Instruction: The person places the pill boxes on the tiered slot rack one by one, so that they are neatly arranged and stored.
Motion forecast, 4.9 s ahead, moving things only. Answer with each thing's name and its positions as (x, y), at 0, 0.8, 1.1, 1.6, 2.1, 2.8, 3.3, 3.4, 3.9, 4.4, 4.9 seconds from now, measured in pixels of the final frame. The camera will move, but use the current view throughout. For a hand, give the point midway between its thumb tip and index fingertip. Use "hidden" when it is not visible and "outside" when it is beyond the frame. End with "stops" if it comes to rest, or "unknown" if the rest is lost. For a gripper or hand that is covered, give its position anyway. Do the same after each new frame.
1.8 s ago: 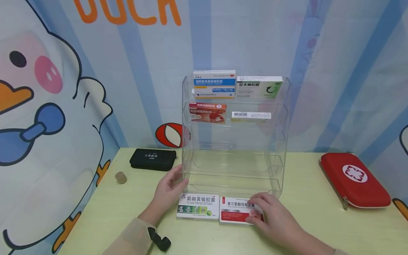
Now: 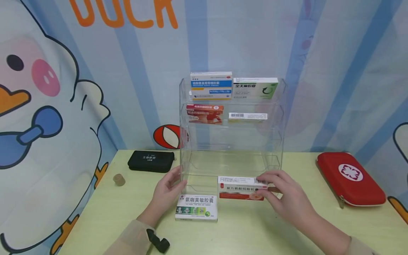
red and white pill box: (242, 188) (228, 138) (220, 132) (212, 134) (208, 137) stops
right hand: (252, 183) (242, 138) (231, 132) (223, 134) (219, 136) (219, 138) (215, 158) (214, 163) (209, 183) (209, 192) (208, 202)

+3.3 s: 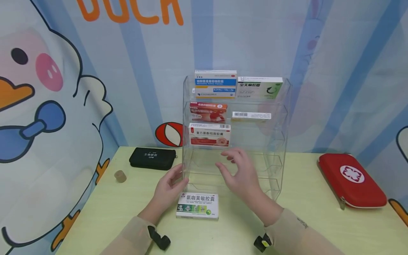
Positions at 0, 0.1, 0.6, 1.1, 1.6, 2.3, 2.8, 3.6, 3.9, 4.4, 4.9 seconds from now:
white and green pill box: (198, 206) (198, 206) (198, 206) (198, 206) (198, 205) (200, 210) (204, 206) (229, 166) (247, 143) (256, 126) (255, 133)
right hand: (218, 157) (216, 161) (210, 182) (211, 191) (209, 201) (210, 201) (215, 195) (244, 165) (261, 144) (269, 128) (266, 133)

